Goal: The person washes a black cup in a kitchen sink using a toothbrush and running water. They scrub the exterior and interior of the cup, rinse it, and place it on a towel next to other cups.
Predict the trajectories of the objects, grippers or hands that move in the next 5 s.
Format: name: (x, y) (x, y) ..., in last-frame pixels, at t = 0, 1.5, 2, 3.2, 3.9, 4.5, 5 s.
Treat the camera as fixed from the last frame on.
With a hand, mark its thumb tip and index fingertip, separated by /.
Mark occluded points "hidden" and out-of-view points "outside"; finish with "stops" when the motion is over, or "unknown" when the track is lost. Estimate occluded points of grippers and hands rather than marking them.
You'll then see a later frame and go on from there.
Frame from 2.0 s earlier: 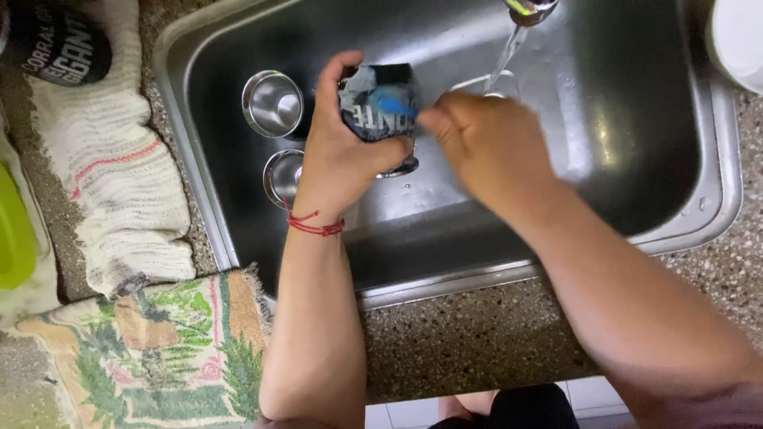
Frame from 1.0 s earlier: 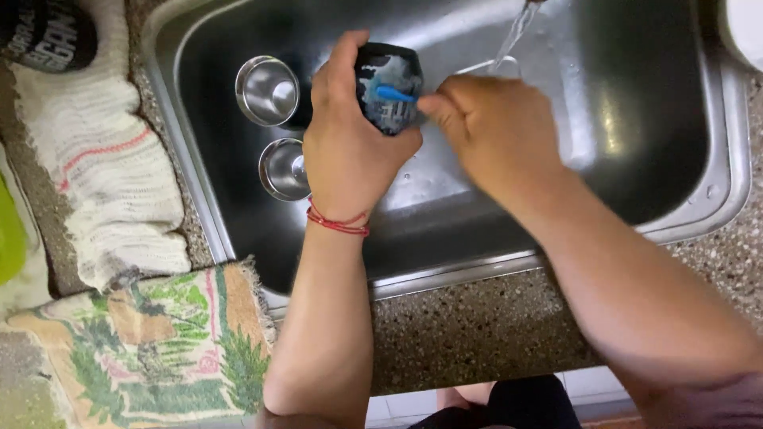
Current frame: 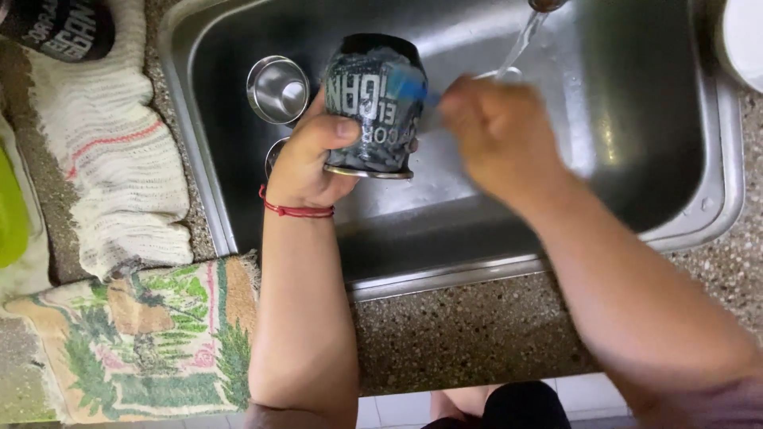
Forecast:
black cup with white lettering: (373, 105) (380, 117) (383, 120) (386, 107) (391, 107) (388, 102) (417, 106)
blue and yellow toothbrush: (434, 98) (418, 133) (412, 135) (424, 102) (413, 120) (494, 156) (626, 93)
left hand: (359, 130)/(389, 72) (382, 150)/(376, 62) (389, 149)/(379, 65) (404, 145)/(370, 52) (412, 145)/(374, 57) (414, 130)/(367, 47) (443, 136)/(403, 47)
right hand: (449, 98)/(436, 125) (425, 133)/(434, 150) (420, 131)/(443, 148) (428, 98)/(466, 132) (410, 119)/(434, 140) (502, 163)/(476, 148) (550, 64)/(584, 13)

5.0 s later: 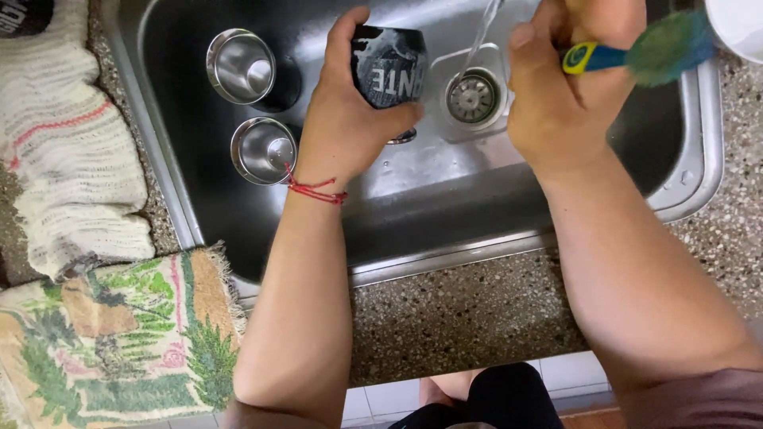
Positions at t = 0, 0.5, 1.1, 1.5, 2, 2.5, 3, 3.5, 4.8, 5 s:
black cup with white lettering: (389, 79) (384, 81) (400, 93) (425, 77) (425, 85) (444, 54) (447, 63) (469, 43) (402, 80) (403, 59)
blue and yellow toothbrush: (606, 56) (532, 13) (461, 57) (497, 20) (500, 16) (550, 11) (510, 2) (515, 75) (470, 19) (485, 14)
left hand: (417, 111)/(371, 13) (411, 109)/(373, 26) (337, 28)/(384, 23) (447, 71)/outside (376, 24)/(406, 14) (475, 111)/(412, 14) (444, 101)/(425, 21) (417, 56)/(425, 78) (447, 68)/outside (458, 82)/outside
right hand: (527, 28)/outside (488, 26)/(493, 12) (451, 16)/(388, 55) (468, 1)/(442, 27) (462, 11)/(450, 40) outside/(478, 16) outside/(455, 22) (528, 74)/(517, 17) (423, 8)/(410, 48) (436, 94)/(433, 12)

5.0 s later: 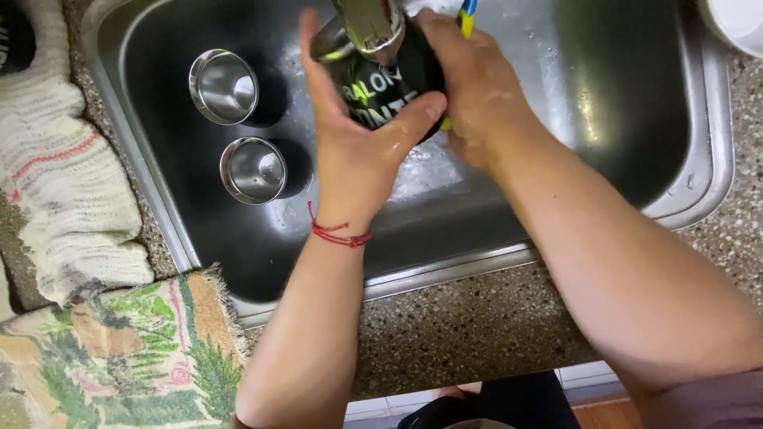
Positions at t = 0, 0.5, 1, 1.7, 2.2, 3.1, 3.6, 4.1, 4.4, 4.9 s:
black cup with white lettering: (381, 79) (416, 76) (414, 89) (390, 85) (382, 91) (395, 79) (388, 79) (405, 72) (400, 89) (375, 105)
blue and yellow toothbrush: (465, 24) (498, 8) (485, 13) (451, 40) (446, 47) (461, 27) (458, 28) (475, 15) (468, 14) (461, 163)
chrome faucet spout: (373, 26) (373, 26) (373, 26) (373, 26) (373, 26) (373, 26) (373, 26) (373, 26) (373, 26) (394, 77)
left hand: (437, 102)/(314, 14) (375, 85)/(371, 32) (451, 121)/(383, 18) (376, 86)/(345, 25) (343, 69)/(292, 23) (440, 140)/(325, 16) (414, 105)/(341, 33) (367, 77)/(340, 24) (455, 131)/(395, 61) (413, 148)/(354, 64)
right hand: (420, 109)/(410, 26) (437, 11)/(423, 20) outside/(417, 32) (407, 34)/(394, 47) (401, 27)/(393, 94) outside/(408, 58) (428, 3)/(425, 64) outside/(428, 40) (430, 1)/(425, 56) (449, 76)/(376, 70)

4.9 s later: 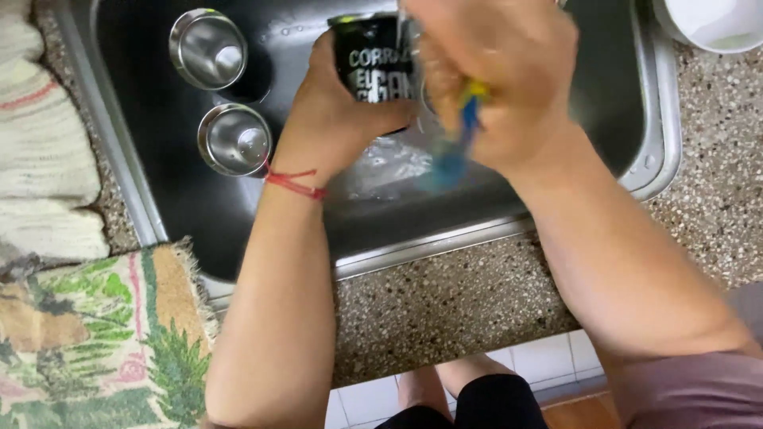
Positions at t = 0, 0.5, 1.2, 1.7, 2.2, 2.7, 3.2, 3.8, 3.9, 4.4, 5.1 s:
black cup with white lettering: (376, 69) (391, 58) (400, 56) (387, 52) (384, 53) (400, 61) (390, 44) (382, 44) (379, 55) (381, 30) outside
blue and yellow toothbrush: (469, 113) outside (463, 54) (429, 88) (436, 58) (406, 100) (393, 106) (426, 65) (419, 75) (437, 42) outside
left hand: (413, 110)/(353, 30) (415, 102)/(397, 27) (408, 116)/(406, 43) (391, 110)/(392, 44) (406, 124)/(374, 25) (415, 125)/(379, 14) (417, 105)/outside (399, 102)/(376, 24) (382, 105)/(374, 53) (334, 47)/(390, 52) (548, 16)/outside
right hand: (460, 31)/(401, 4) outside (474, 54)/(482, 100) (446, 86)/(453, 122) (446, 59)/(474, 95) (410, 99)/(435, 130) (400, 110)/(429, 136) (431, 63)/(458, 126) (430, 64)/(429, 108) (460, 60)/(439, 90) outside

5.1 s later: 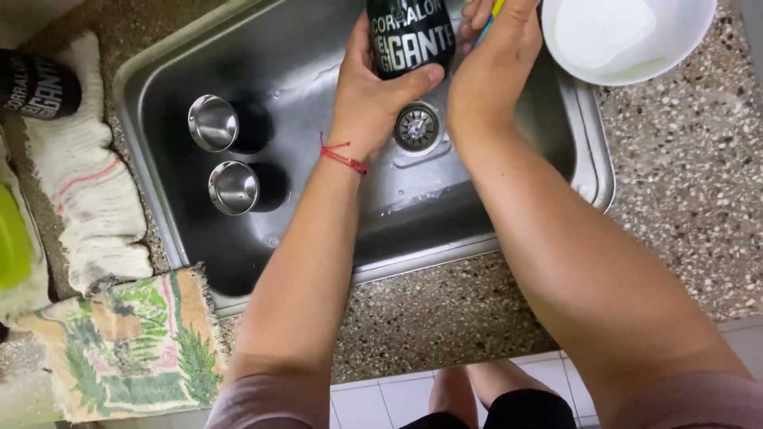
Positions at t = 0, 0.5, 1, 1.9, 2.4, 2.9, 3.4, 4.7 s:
black cup with white lettering: (411, 31) (410, 24) (406, 28) (397, 26) (408, 41) (385, 58) (302, 133) outside
blue and yellow toothbrush: (492, 14) (477, 25) (471, 17) (448, 35) (480, 20) (431, 69) (380, 160) (343, 126)
left hand: (439, 70)/(388, 7) (416, 48)/(385, 7) (346, 23)/outside (401, 74)/(365, 3) (364, 34)/(383, 17) (400, 92)/(356, 11) (357, 162)/(326, 98) (84, 161)/(7, 175)
right hand: outside/(483, 27) outside/(440, 27) (449, 20)/(439, 31) (432, 25)/(417, 34) (452, 29)/(442, 13) (409, 50)/(398, 58) (375, 118)/(358, 132) (337, 136)/(335, 146)

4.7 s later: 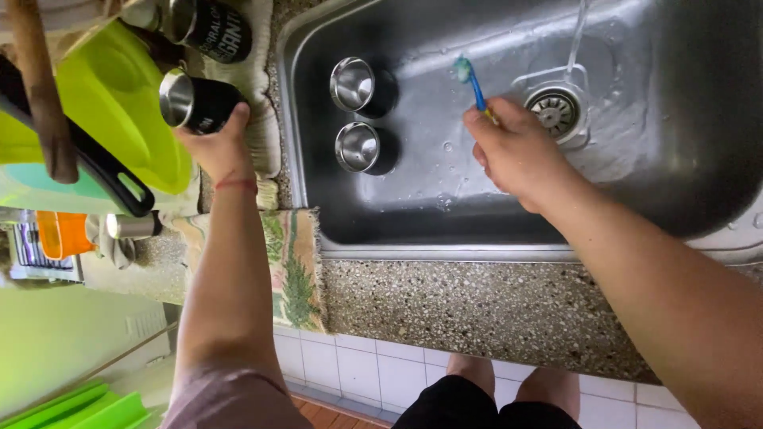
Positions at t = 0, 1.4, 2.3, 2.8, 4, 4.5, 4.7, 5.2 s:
black cup with white lettering: (200, 104) (241, 97) hidden hidden hidden hidden hidden hidden
blue and yellow toothbrush: (480, 102) (530, 79) outside outside (563, 153) (586, 130) (570, 134) (580, 137)
black cup with steel rim: (362, 87) (471, 88) (501, 132) (517, 138) (511, 112) (498, 103) (504, 99) (485, 100)
left hand: (248, 102)/(197, 105) (478, 112)/(464, 124) (488, 106)/(509, 74) (490, 140)/(532, 86) (500, 109)/(495, 65) (477, 99)/(471, 59) (489, 98)/(488, 61) (464, 72)/(487, 57)
right hand: (473, 111)/(466, 121) (519, 62)/(510, 58) outside outside (562, 180)/(562, 148) (580, 157)/(590, 132) (549, 169)/(560, 147) (579, 157)/(591, 144)

